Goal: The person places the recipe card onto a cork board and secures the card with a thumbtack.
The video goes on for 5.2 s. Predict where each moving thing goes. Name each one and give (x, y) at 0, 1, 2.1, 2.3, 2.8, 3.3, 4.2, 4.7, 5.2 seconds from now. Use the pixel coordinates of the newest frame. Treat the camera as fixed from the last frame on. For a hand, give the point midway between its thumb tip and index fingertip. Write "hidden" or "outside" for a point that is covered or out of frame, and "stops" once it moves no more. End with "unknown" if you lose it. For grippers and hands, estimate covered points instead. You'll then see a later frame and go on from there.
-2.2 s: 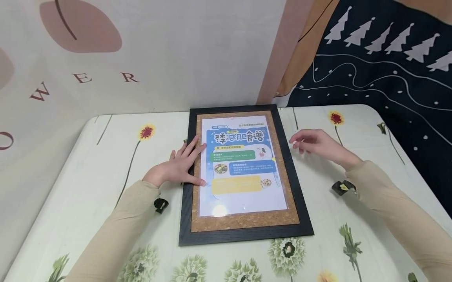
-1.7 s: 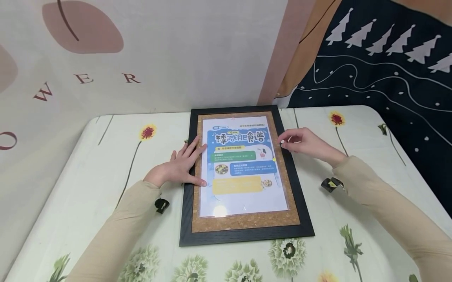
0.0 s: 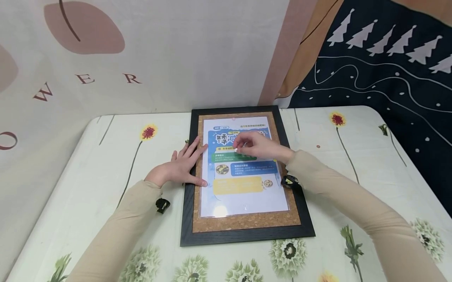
white thumbtack: (236, 150) (211, 158) (204, 158) stops
right hand: (229, 150) (204, 158) (198, 158) (198, 158) (198, 158) (201, 157) (200, 158) (202, 158) (205, 158)

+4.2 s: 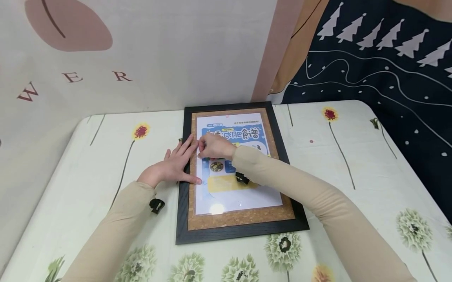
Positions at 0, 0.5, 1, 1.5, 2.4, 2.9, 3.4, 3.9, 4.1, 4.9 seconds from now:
right hand: (193, 156) (195, 156) (198, 156) (220, 151) (243, 156) (261, 151) (283, 147) (299, 139) (303, 136) (305, 140)

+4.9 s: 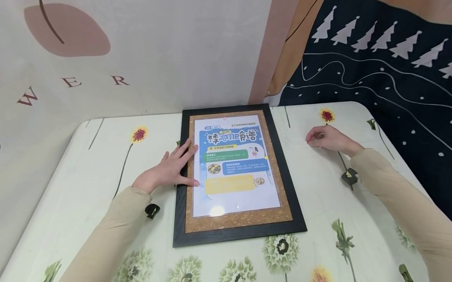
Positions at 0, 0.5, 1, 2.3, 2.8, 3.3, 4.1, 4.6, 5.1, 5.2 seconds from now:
pink thumbtack: (309, 142) (304, 140) (294, 142) (274, 147) (264, 150) (255, 155) (246, 169) (244, 174) (239, 181) (239, 182)
right hand: (302, 141) (299, 138) (289, 141) (268, 145) (259, 150) (252, 156) (240, 170) (237, 177) (233, 183) (233, 183)

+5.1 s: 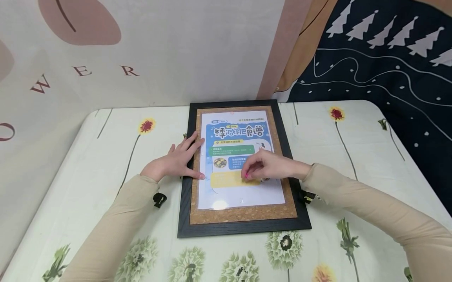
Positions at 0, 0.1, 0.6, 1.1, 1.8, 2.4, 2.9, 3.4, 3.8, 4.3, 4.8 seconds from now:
pink thumbtack: (246, 176) (246, 177) (244, 190) (242, 196) stops
right hand: (239, 178) (238, 178) (236, 192) (234, 199) (232, 199) (235, 197) stops

